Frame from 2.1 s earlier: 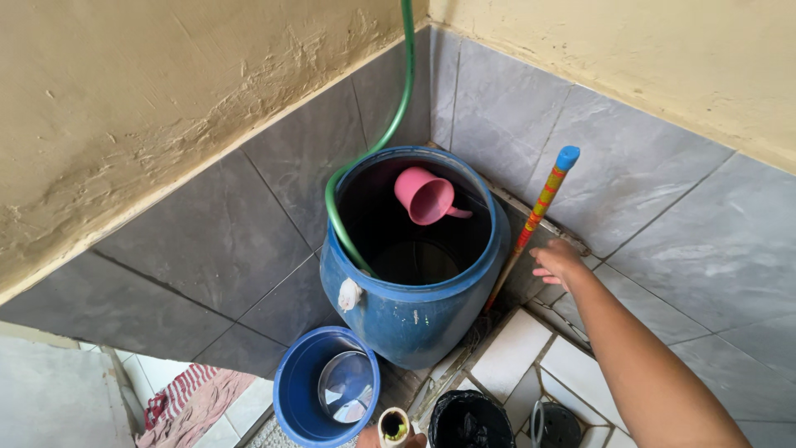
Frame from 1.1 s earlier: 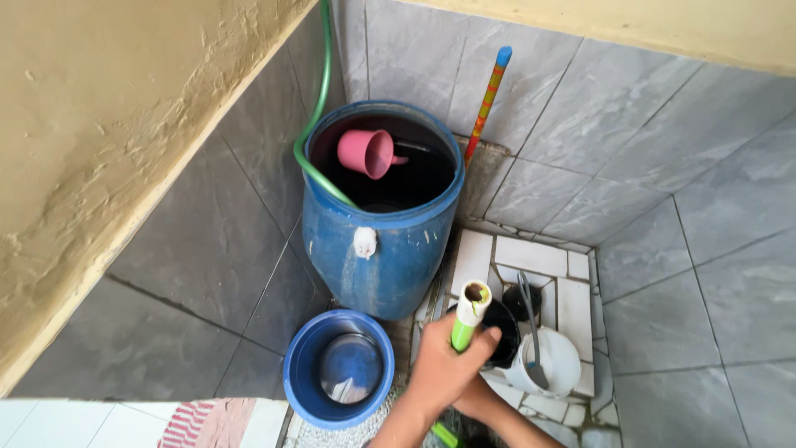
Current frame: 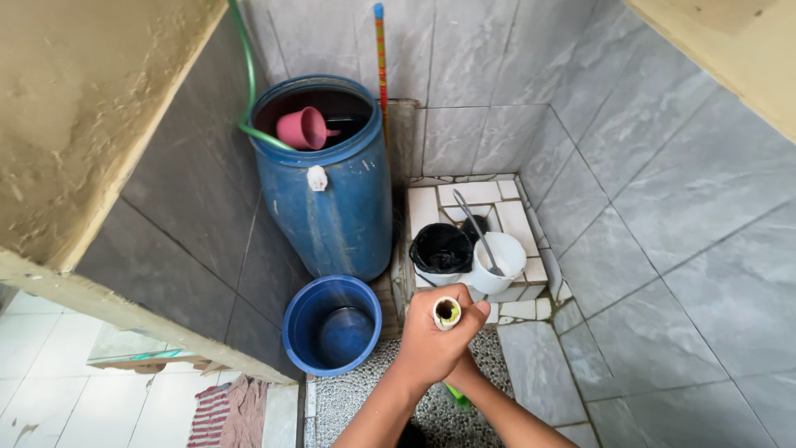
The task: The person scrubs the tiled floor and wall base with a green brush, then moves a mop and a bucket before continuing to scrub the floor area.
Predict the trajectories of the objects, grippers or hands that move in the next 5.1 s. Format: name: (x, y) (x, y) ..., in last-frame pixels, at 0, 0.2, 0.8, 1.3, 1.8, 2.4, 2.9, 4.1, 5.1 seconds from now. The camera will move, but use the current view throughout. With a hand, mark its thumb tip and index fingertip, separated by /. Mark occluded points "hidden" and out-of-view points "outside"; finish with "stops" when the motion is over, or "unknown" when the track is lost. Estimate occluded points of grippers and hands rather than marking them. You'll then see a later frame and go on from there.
green long-handled scrub brush: (453, 355) (458, 372) (474, 408) (459, 379) (470, 423) (441, 355) (448, 436) (430, 431) outside
left hand: (489, 309)/(461, 329) (549, 403)/(512, 409) (497, 373)/(472, 395) (474, 362)/(445, 367) (481, 388)/(453, 390) (430, 340)/(406, 338) (441, 398)/(415, 398) (433, 389)/(402, 400) (384, 435)/outside
right hand: (426, 326)/(427, 322) (433, 352)/(448, 360) (451, 394)/(456, 410) (440, 366)/(442, 370) (461, 420)/(459, 418) (430, 359)/(436, 363) (439, 433)/(442, 434) (422, 420)/(423, 424) outside

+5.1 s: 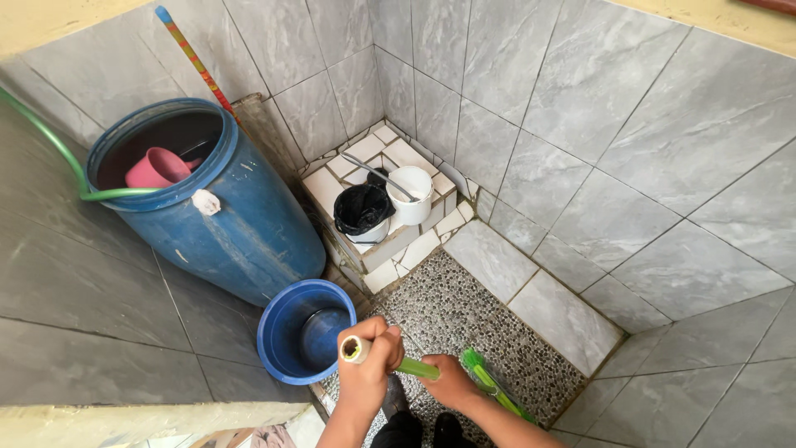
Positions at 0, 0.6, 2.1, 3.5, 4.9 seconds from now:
green long-handled scrub brush: (425, 371) (382, 330) (355, 364) (310, 389) (361, 385)
left hand: (393, 327)/(376, 356) (406, 339)/(378, 359) (326, 320)/(308, 344) (306, 365)/(284, 396) (341, 345)/(326, 376)
right hand: (415, 371)/(420, 375) (370, 331)/(380, 336) (361, 371)/(368, 375) (320, 377)/(325, 376) (353, 382)/(362, 388)

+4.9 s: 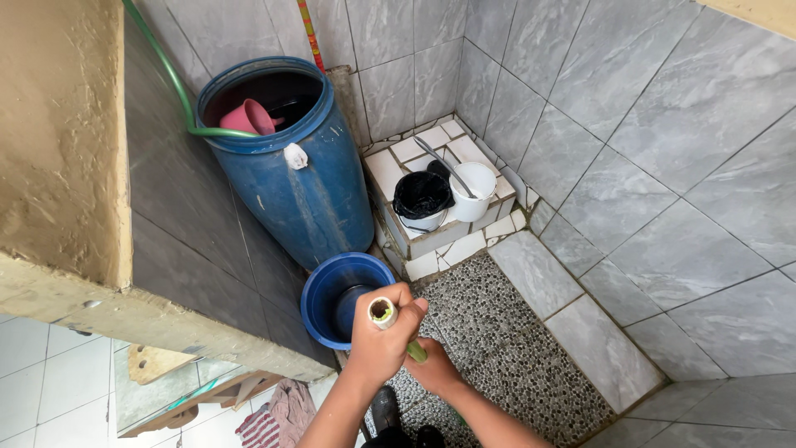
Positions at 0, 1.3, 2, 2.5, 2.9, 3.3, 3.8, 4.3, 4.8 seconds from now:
green long-handled scrub brush: (417, 353) (431, 361) (412, 306) (409, 298) (403, 289) (436, 321) (443, 277) (475, 275) (439, 281)
left hand: (422, 305)/(404, 331) (420, 308)/(398, 329) (398, 285)/(375, 299) (390, 266)/(368, 281) (376, 253)/(358, 266) (415, 272)/(393, 285) (420, 280)/(402, 290) (438, 286)/(424, 300) (404, 288)/(389, 297)
right hand: (398, 353)/(405, 361) (422, 367)/(427, 374) (403, 320)/(405, 315) (402, 315)/(409, 315) (404, 308)/(411, 310) (433, 339)/(434, 340) (427, 285)/(441, 293) (463, 290)/(466, 291) (425, 289)/(431, 291)

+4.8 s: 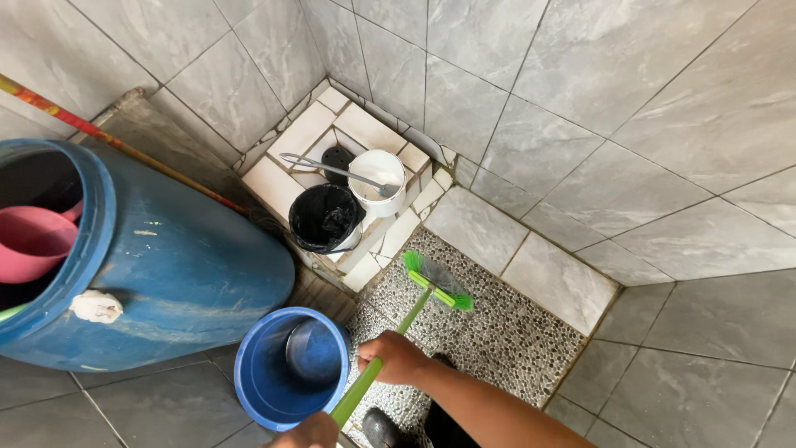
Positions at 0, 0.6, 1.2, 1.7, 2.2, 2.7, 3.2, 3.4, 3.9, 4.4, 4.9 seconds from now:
green long-handled scrub brush: (374, 367) (342, 369) (394, 365) (375, 425) outside outside outside outside outside outside outside
left hand: (330, 437)/(317, 445) outside (339, 446)/outside outside outside outside outside outside outside outside outside
right hand: (363, 368)/(371, 369) (329, 359)/(347, 359) (383, 348)/(395, 354) (375, 399)/(386, 404) (321, 432)/(345, 434) outside outside outside outside outside (378, 444)/outside

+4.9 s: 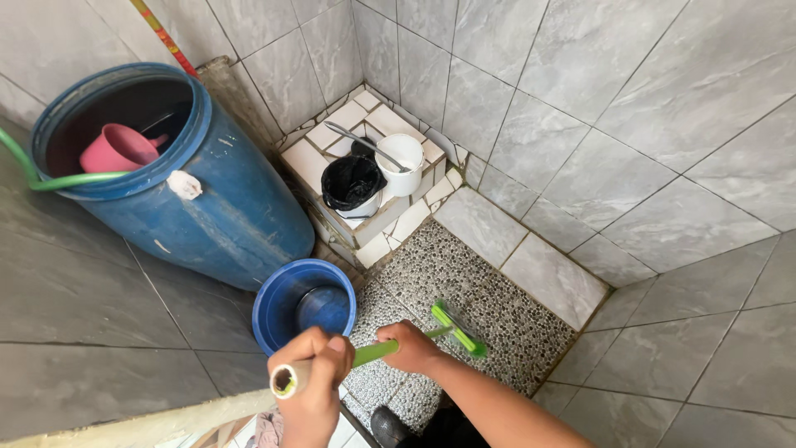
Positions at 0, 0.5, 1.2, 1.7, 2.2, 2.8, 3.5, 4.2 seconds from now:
green long-handled scrub brush: (383, 348) (399, 325) (451, 295) (470, 318) (492, 278) (519, 264) (524, 227) (544, 184)
left hand: (340, 346)/(331, 378) (359, 323)/(344, 352) (463, 312)/(441, 328) (440, 279)/(421, 302) (523, 297)/(492, 306) (526, 209)/(507, 225) (533, 169)/(512, 176) (563, 139)/(539, 141)
right hand: (378, 348)/(392, 352) (394, 335)/(406, 339) (424, 293)/(442, 299) (455, 326)/(461, 329) (459, 275)/(478, 284) (492, 276)/(499, 282) (502, 253)/(507, 255) (518, 212)/(525, 216)

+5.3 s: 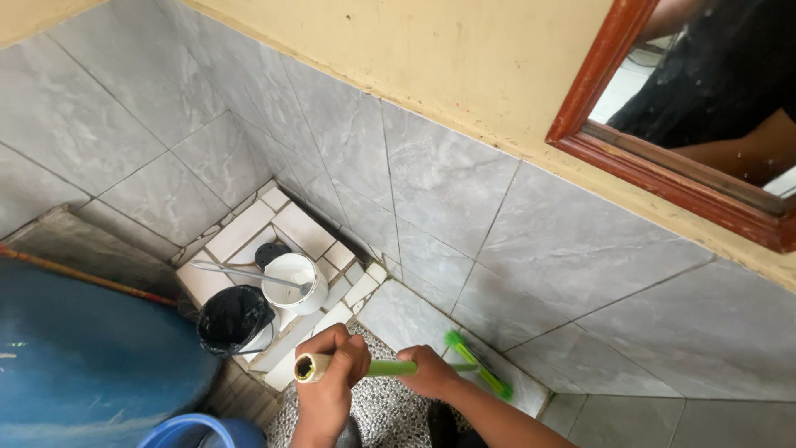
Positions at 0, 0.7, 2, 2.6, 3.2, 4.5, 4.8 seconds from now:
green long-handled scrub brush: (403, 368) (374, 367) (342, 410) (251, 405) (235, 402) outside outside
left hand: (358, 342)/(345, 371) (369, 394)/(351, 425) (267, 395)/(259, 431) (166, 418)/(156, 447) (152, 411)/(138, 445) outside outside
right hand: (397, 376)/(407, 378) (364, 364)/(382, 360) (353, 412)/(366, 413) (283, 405)/(293, 402) (261, 404)/(272, 403) outside/(282, 447) outside

